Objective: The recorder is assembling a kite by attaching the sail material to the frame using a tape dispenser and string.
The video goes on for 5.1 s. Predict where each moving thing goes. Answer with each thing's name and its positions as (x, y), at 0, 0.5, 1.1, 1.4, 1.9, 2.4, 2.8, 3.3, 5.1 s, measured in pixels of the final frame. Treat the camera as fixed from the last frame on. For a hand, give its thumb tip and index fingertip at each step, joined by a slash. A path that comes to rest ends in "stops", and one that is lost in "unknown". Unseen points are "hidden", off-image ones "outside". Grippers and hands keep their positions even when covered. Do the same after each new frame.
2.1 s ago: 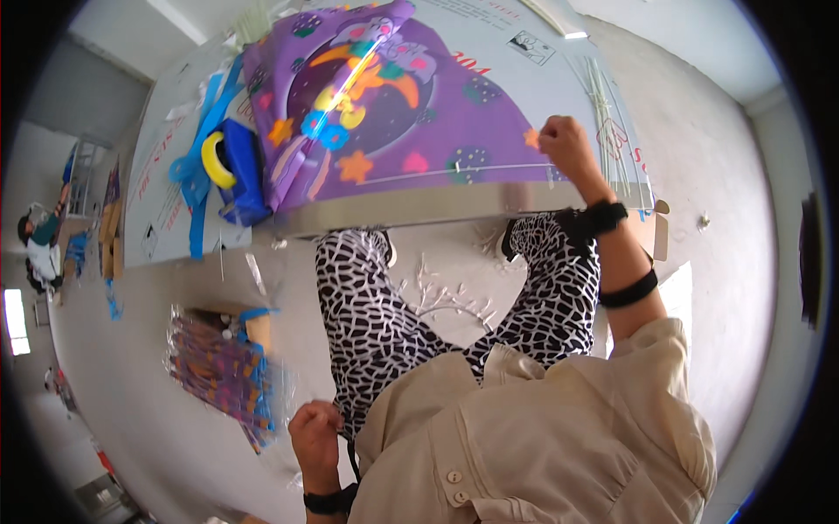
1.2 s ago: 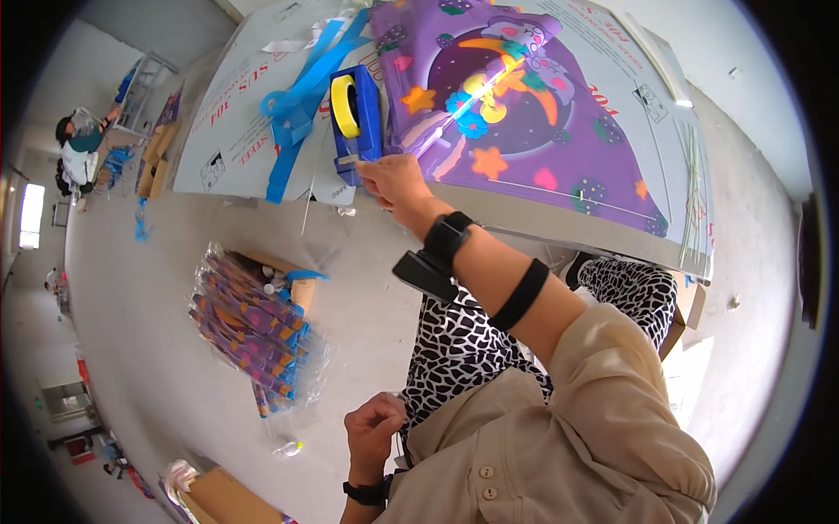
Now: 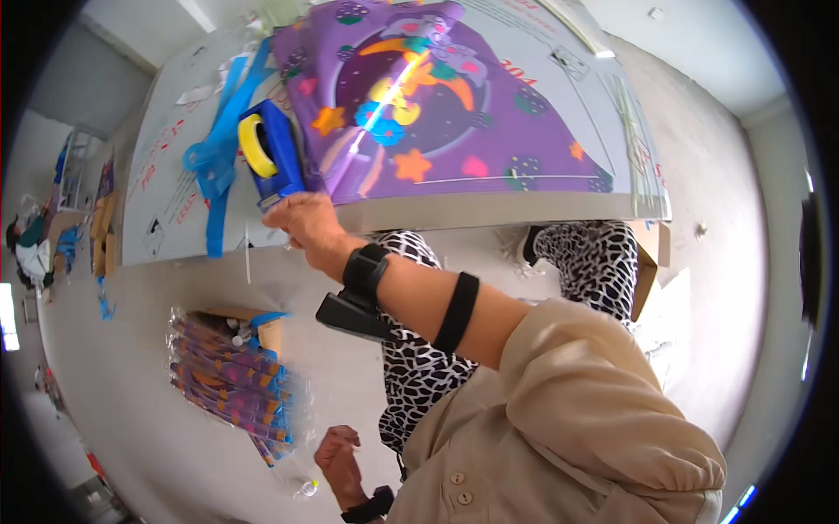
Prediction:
long clear tape strip: (295, 334) (513, 298) (501, 230) (493, 225) (491, 223) (507, 223) (515, 194) (513, 185) (514, 184)
left hand: (351, 447)/(351, 449) (389, 377)/(379, 375) (372, 309)/(374, 293) (370, 316)/(374, 298) (371, 315)/(370, 300) (376, 273)/(371, 275) (396, 199)/(393, 206) (391, 181)/(389, 183) (391, 180)/(388, 183)
right hand: (267, 223)/(271, 222) (628, 216)/(632, 221) (593, 209)/(594, 211) (584, 205)/(586, 207) (580, 208)/(584, 209) (604, 204)/(601, 206) (609, 199)/(607, 206) (606, 186)/(606, 191) (604, 184)/(604, 187)

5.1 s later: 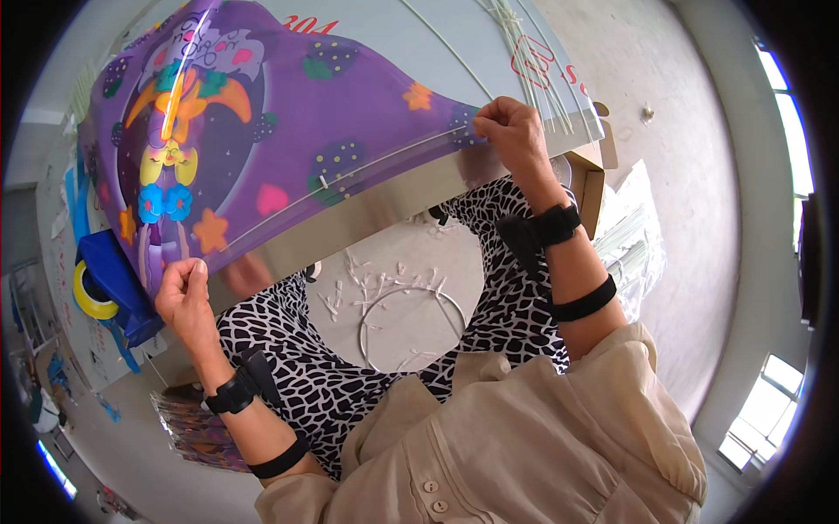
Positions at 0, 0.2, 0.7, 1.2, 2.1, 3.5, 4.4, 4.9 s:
left hand: (198, 262)/(199, 265) (199, 258)/(199, 261) (204, 257)/(204, 259) (214, 245)/(213, 247) (222, 248)/(218, 246) (290, 224)/(259, 191) (253, 262)/(209, 236) (137, 301)/(132, 300)
right hand: (475, 121)/(477, 123) (469, 122)/(473, 122) (467, 122)/(472, 123) (471, 121)/(480, 120) (473, 120)/(480, 119) (391, 174)/(395, 124) (473, 84)/(491, 71) (430, 139)/(436, 131)

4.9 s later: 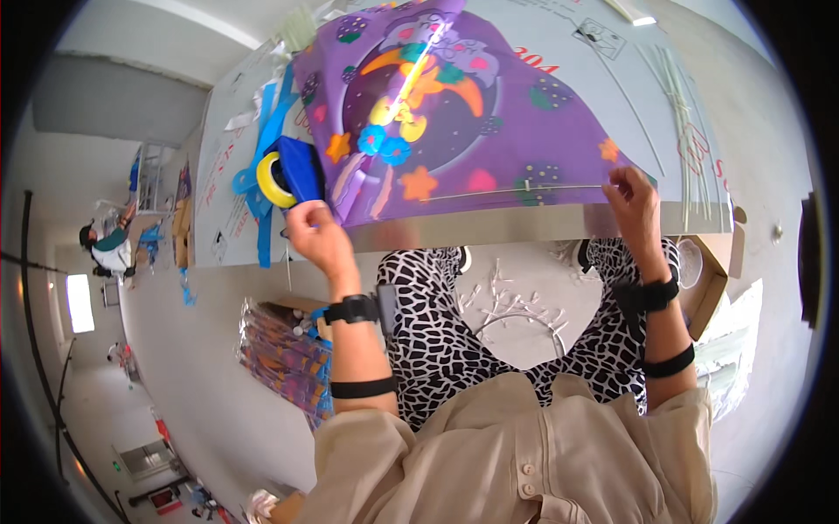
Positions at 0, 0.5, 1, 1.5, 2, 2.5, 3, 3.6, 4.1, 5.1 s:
small clear tape piece: hidden hidden (296, 233) (291, 251) hidden hidden hidden (529, 181) (533, 180) (502, 171)
small clear tape piece: hidden hidden hidden hidden hidden (289, 234) (344, 254) (505, 165) (512, 169) (477, 167)
left hand: (318, 206)/(314, 203) (285, 216)/(283, 220) (291, 231)/(290, 237) (314, 244)/(312, 252) (288, 215)/(274, 207) (284, 232)/(279, 232) (339, 258)/(335, 261) (510, 179)/(506, 166) (513, 181)/(512, 171) (478, 178)/(478, 168)
right hand: (610, 186)/(615, 181) (574, 203)/(587, 212) (577, 200)/(589, 209) (572, 199)/(584, 207) (575, 201)/(587, 210) (574, 201)/(586, 208) (572, 202)/(583, 208) (574, 207)/(582, 212) (574, 204)/(583, 211) (547, 223)/(551, 203)

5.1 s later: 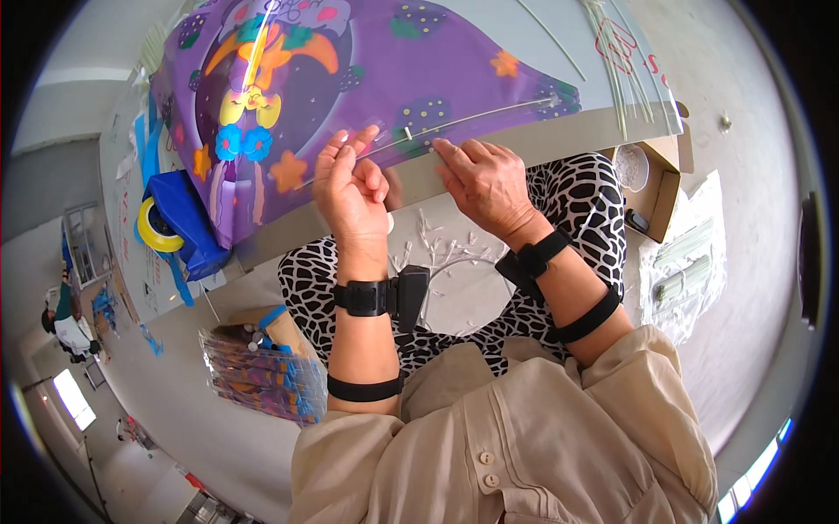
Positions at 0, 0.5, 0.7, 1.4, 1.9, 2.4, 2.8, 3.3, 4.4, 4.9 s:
small clear tape piece: (374, 128) (406, 125) (411, 124) (423, 123) (423, 125) (431, 132) (432, 132) (429, 133) (419, 135) (419, 135)
small clear tape piece: (342, 134) (371, 123) (376, 123) (390, 121) (391, 123) (395, 122) (396, 124) (393, 125) (373, 131) (390, 144)
left hand: (345, 147)/(345, 134) (376, 138)/(376, 129) (380, 137)/(380, 126) (392, 136)/(395, 126) (396, 134)/(397, 126) (403, 138)/(401, 126) (401, 137)/(398, 126) (404, 138)/(399, 128) (390, 162)/(378, 139) (380, 151)/(394, 150)
right hand: (446, 170)/(444, 146) (448, 169)/(445, 149) (453, 165)/(451, 150) (460, 159)/(461, 155) (452, 158)/(446, 139) unknown

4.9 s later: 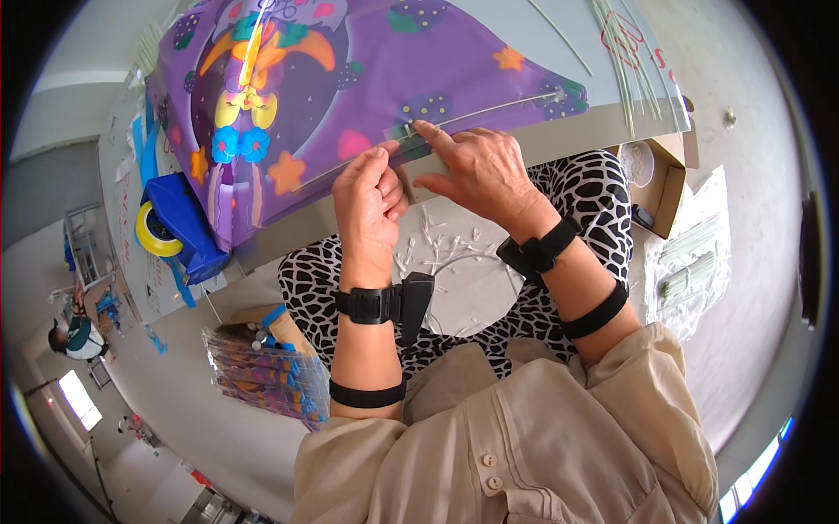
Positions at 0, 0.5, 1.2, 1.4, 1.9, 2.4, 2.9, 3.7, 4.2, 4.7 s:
small clear tape piece: (391, 141) (394, 139) (395, 143) (395, 143) (392, 138) (397, 136) (399, 136) (378, 128) (362, 128) (377, 131)
left hand: (381, 149)/(395, 148) (383, 145)/(399, 146) (381, 141)/(399, 150) (380, 139)/(401, 150) (381, 138)/(400, 156) (393, 135)/(395, 144) (395, 136)/(396, 138) (373, 125)/(368, 132) (371, 132)/(381, 129) (371, 127)/(366, 136)
right hand: (429, 178)/(425, 122) (432, 176)/(426, 122) (437, 185)/(422, 147) (435, 186)/(423, 149) (437, 183)/(424, 133) (437, 174)/(432, 124) (437, 174)/(431, 125) (439, 171)/(431, 126) (432, 158)/(435, 162) (454, 148)/(445, 141)

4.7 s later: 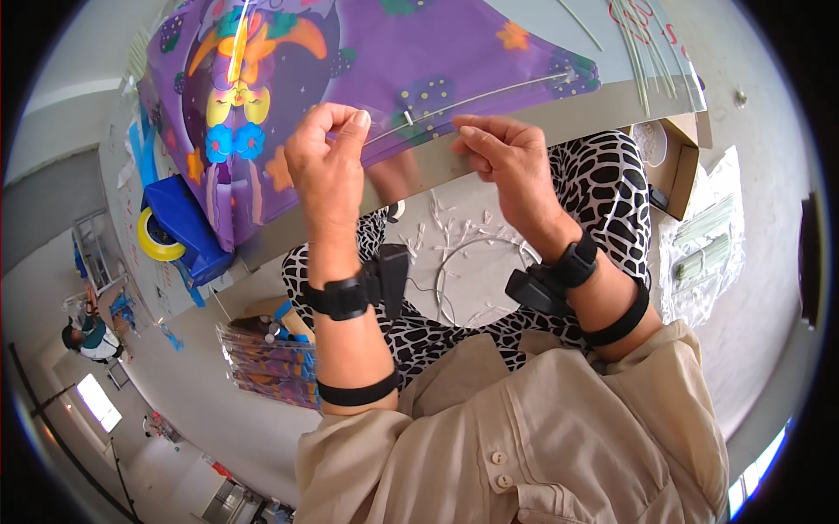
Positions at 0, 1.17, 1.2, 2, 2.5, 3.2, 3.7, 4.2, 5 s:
purple printed kite sail: (304, 90) (304, 90) (304, 90) (304, 90) (304, 90) (311, 79) (286, 69) (222, 86) (218, 91)
thin white kite rod with connector: (412, 122) (412, 122) (412, 122) (412, 122) (412, 122) (408, 123) (408, 60) hidden hidden
small clear tape piece: (374, 118) (402, 120) (404, 122) (400, 121) hidden hidden hidden hidden hidden
left hand: (366, 115)/(362, 124) (402, 125)/(392, 123) (403, 126)/(393, 123) (399, 120)/(361, 125) (383, 163)/(352, 130) (350, 169)/(317, 137) (298, 148)/(294, 151) (188, 169)/(173, 174) (362, 218)/(351, 195)

